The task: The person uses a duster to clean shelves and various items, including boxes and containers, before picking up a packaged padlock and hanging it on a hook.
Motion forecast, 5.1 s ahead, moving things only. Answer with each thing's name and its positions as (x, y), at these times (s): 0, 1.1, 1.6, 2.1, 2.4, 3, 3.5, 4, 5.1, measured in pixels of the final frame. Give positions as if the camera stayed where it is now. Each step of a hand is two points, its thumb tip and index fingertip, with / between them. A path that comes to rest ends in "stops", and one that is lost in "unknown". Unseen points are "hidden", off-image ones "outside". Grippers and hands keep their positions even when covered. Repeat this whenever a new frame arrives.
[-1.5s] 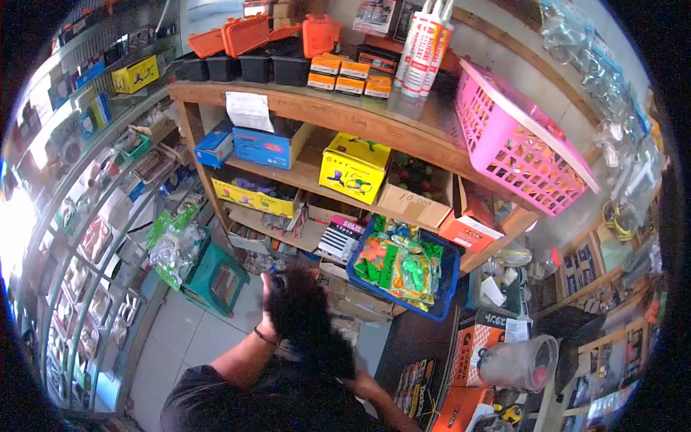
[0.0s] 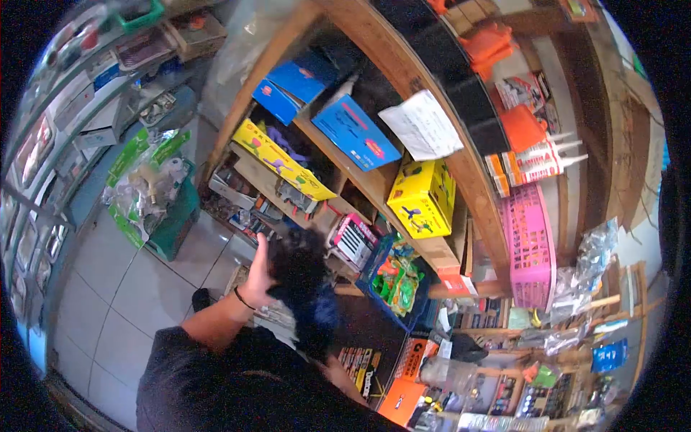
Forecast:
black feather duster with pink handle: (307, 294) (338, 302) (344, 310) (355, 296) (401, 309) (359, 297) (366, 299) (375, 304) (317, 289)
padlock on orange card with white back: hidden hidden hidden hidden (383, 281) (436, 294) hidden hidden hidden
left hand: (258, 229)/(306, 235) (382, 271)/(415, 268) (389, 288)/(428, 290) (375, 279)/(389, 271) (382, 261)/(394, 273) (434, 284)/(446, 285) (442, 281)/(457, 284) (430, 276)/(442, 272) (329, 222)/(367, 239)
right hand: (313, 366)/(317, 361) (348, 357)/(349, 360) (356, 362)/(354, 361) (356, 358)/(355, 363) (382, 364)/(374, 372) (356, 359)/(351, 359) (359, 360)/(350, 358) (364, 364)/(358, 366) (295, 353)/(294, 357)

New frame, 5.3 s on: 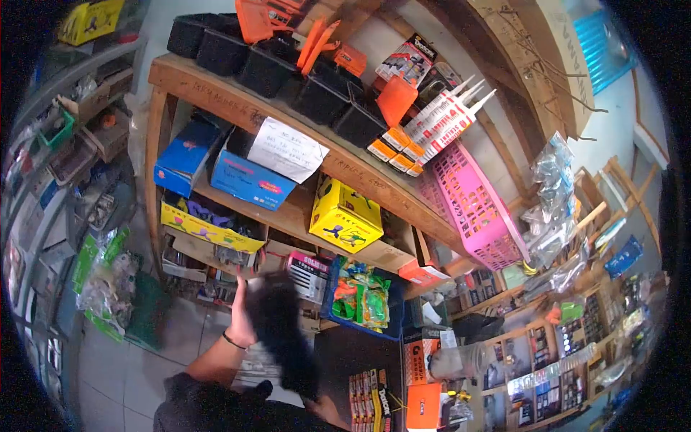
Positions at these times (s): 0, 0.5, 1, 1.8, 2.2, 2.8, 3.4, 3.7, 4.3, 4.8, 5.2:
black feather duster with pink handle: (284, 337) (294, 327) (298, 312) (304, 294) (310, 289) (272, 306) (278, 294) (292, 294) (297, 294) (293, 297) (273, 319)
padlock on orange card with white back: hidden (317, 294) (345, 288) (358, 260) (295, 259) (284, 258) hidden hidden hidden (291, 295) (307, 281)
left hand: (239, 275)/(287, 277) (278, 269)/(323, 271) (321, 267)/(345, 266) (320, 229)/(367, 235) (271, 226)/(312, 227) (250, 239)/(284, 243) (265, 236)/(316, 239) (261, 240)/(309, 238) (260, 245)/(303, 237) (259, 253)/(308, 241) (257, 261)/(315, 261)
right hand: (300, 404)/(305, 408) (318, 382)/(324, 391) (324, 371)/(331, 378) (329, 352)/(334, 361) (315, 362)/(320, 363) (312, 355)/(307, 350) (317, 351)/(320, 354) (327, 351)/(332, 354) (326, 353)/(330, 356) (318, 358)/(322, 362) (318, 365)/(327, 367)

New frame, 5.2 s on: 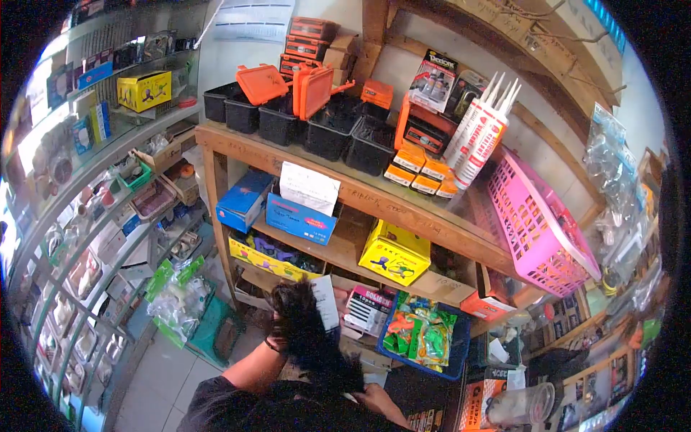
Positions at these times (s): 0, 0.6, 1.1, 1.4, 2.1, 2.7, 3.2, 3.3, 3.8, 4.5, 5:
black feather duster with pink handle: (314, 343) (337, 326) (330, 336) (346, 326) (323, 341) (352, 330) (354, 326) (319, 345) (328, 349) (347, 307) (393, 257)
padlock on orange card with white back: (322, 302) (319, 309) (316, 315) (314, 318) (328, 304) (319, 315) (321, 319) (333, 308) (343, 316) (302, 305) (218, 304)
left hand: (279, 281)/(330, 285) (291, 286)/(335, 279) (301, 295)/(329, 288) (297, 286)/(325, 277) (315, 295)/(341, 296) (301, 286)/(338, 286) (303, 286)/(337, 279) (299, 288)/(337, 290) (308, 298)/(355, 304) (271, 278)/(310, 284) (197, 281)/(227, 284)
right hand: (349, 392)/(361, 397) (352, 389)/(362, 394) (351, 395)/(360, 397) (358, 387)/(366, 392) (353, 393)/(361, 397) (364, 387)/(373, 395) (366, 388)/(372, 391) (357, 399)/(367, 403) (366, 404)/(375, 403) (358, 378)/(364, 388) (387, 275)/(395, 270)

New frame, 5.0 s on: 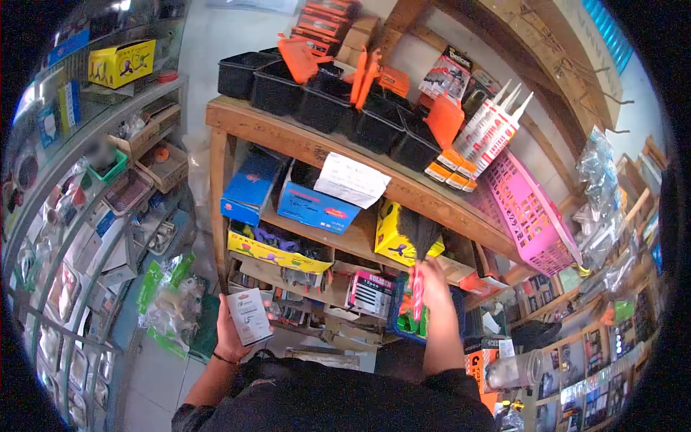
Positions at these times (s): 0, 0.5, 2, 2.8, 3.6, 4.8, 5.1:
padlock on orange card with white back: (249, 316) (238, 344) (579, 322) outside outside outside outside
left hand: (220, 293)/(256, 292) (209, 325)/(239, 322) (555, 340)/(610, 281) (545, 10)/outside unknown
right hand: (416, 264)/(418, 257) (420, 227)/(424, 222) (563, 350)/(582, 328) (555, 91)/(592, 28) outside unknown

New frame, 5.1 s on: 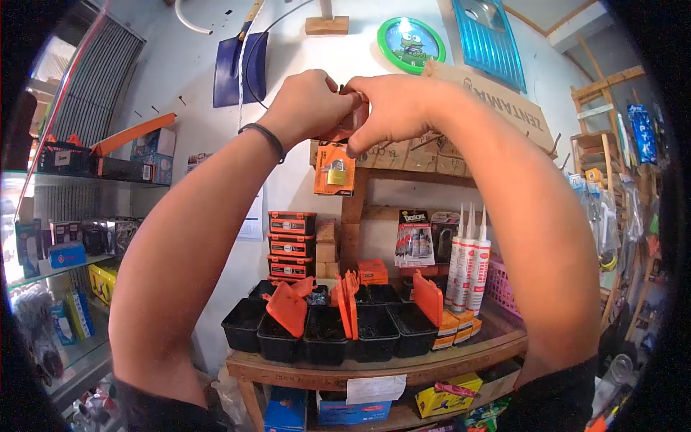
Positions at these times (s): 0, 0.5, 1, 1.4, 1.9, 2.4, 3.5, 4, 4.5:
padlock on orange card with white back: (341, 121) (336, 156) (337, 166) (337, 168) (334, 170) (334, 170) (334, 170) (334, 170) hidden
left hand: (358, 101)/(329, 95) (335, 164)/(322, 138) (329, 180)/(320, 177) (332, 195)/(320, 190) (357, 295)/(357, 282) (480, 419)/(474, 410) (460, 391)/(452, 400) (465, 409)/(461, 404) (485, 380)/(486, 380)
right hand: (361, 154)/(359, 111) (356, 192)/(337, 138) (355, 195)/(336, 153) (357, 198)/(335, 157) (425, 331)/(421, 315) (520, 401)/(521, 396) outside outside (589, 337)/(588, 335)

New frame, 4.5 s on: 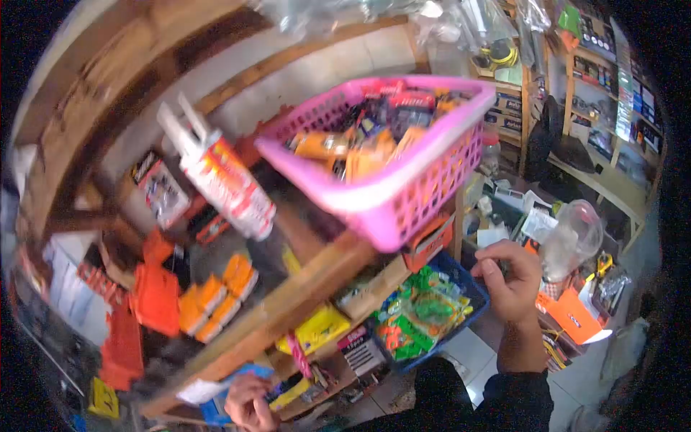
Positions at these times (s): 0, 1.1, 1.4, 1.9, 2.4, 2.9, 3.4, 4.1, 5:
small padlock on orange card: hidden (370, 180) (357, 158) (327, 148) (334, 155) (337, 158) (337, 158) (337, 158) hidden
large brass padlock on orange card: hidden (418, 102) (427, 111) (419, 130) (416, 128) (404, 112) (408, 59) (417, 51) outside
left hand: (256, 393)/(258, 391) (371, 151)/(372, 136) (337, 127)/(334, 123) (306, 124)/(304, 122) (320, 130)/(318, 121) (306, 127)/(308, 126) (294, 128)/(295, 119) (258, 307)/(251, 290) outside
right hand: (481, 262)/(481, 255) (441, 99)/(437, 87) (435, 104)/(431, 94) (435, 120)/(429, 113) (426, 115)/(427, 116) (406, 106)/(405, 107) (429, 43)/(426, 47) (449, 37)/(445, 45) outside

